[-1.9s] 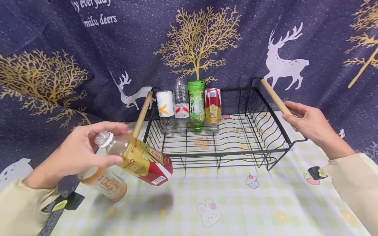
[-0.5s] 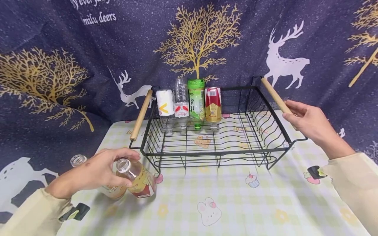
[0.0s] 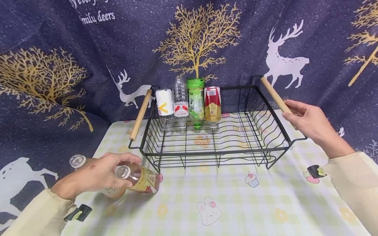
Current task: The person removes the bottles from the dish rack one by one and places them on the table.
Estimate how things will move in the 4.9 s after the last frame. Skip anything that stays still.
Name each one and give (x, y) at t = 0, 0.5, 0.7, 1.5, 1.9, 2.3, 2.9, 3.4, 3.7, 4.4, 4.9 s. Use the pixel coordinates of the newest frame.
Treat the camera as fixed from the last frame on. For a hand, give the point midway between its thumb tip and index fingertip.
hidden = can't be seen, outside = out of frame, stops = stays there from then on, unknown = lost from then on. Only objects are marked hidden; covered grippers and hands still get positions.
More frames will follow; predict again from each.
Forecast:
left hand: (136, 174) (136, 172) (137, 172) (133, 160) (134, 138) (139, 130) stops
right hand: (283, 106) (283, 106) (283, 106) (280, 97) (269, 84) (246, 84) (228, 80) (224, 82) (222, 83) (216, 86) (215, 90)

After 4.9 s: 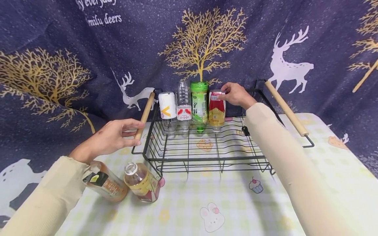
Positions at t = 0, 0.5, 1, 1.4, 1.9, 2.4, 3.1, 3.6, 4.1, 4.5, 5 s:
gold and red label bottle: (217, 110) (222, 112) (224, 115) (217, 110) (224, 106) (230, 106) (232, 97) (232, 99) (227, 103) (224, 107) (220, 110)
left hand: (142, 135) (142, 134) (142, 135) (142, 135) (143, 135) (143, 135) (144, 133) (154, 111) (175, 103) (187, 104) (191, 108)
right hand: (220, 93) (228, 96) (227, 101) (228, 94) (242, 90) (250, 89) (259, 82) (260, 84) (256, 92) (255, 96) (253, 101)

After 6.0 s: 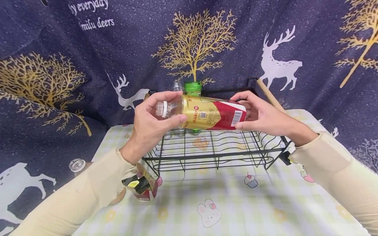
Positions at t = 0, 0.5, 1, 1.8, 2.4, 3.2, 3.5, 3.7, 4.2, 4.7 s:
gold and red label bottle: (204, 112) (197, 112) (185, 115) (175, 129) (173, 144) (184, 175) (186, 180) (186, 186) stops
left hand: (181, 106) (178, 102) (167, 102) (161, 112) (163, 127) (182, 162) (186, 170) (189, 177) (190, 180) (193, 180)
right hand: (232, 113) (234, 112) (254, 110) (279, 106) (281, 107) (281, 109) (279, 108) stops

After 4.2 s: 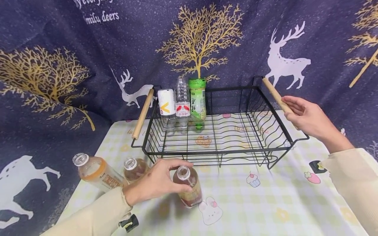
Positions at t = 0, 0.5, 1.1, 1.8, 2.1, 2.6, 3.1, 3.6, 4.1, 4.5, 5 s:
left hand: (193, 178) (196, 178) (196, 158) (189, 122) (188, 114) (194, 102) (200, 96) (203, 90) (209, 86) (208, 83) (202, 82)

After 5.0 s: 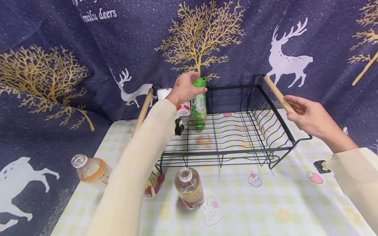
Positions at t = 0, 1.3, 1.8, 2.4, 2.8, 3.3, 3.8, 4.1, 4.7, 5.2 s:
green plastic bottle: (199, 103) (198, 102) (198, 102) (198, 102) (199, 102) (199, 102) (199, 103) (199, 103) (199, 101) (202, 96)
left hand: (202, 81) (197, 79) (198, 77) (197, 80) (199, 78) (199, 75) (196, 77) (196, 79) (198, 78) (202, 71)

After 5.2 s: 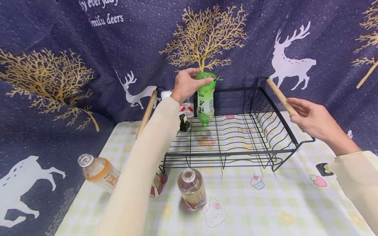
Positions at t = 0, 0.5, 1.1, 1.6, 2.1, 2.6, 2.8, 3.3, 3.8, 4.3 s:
green plastic bottle: (206, 98) (209, 94) (208, 92) (203, 94) (199, 99) (196, 105) (195, 107) (197, 112) (198, 111) (199, 106)
left hand: (205, 74) (208, 68) (206, 63) (200, 65) (194, 72) (188, 78) (187, 81) (185, 87) (184, 88) (175, 81)

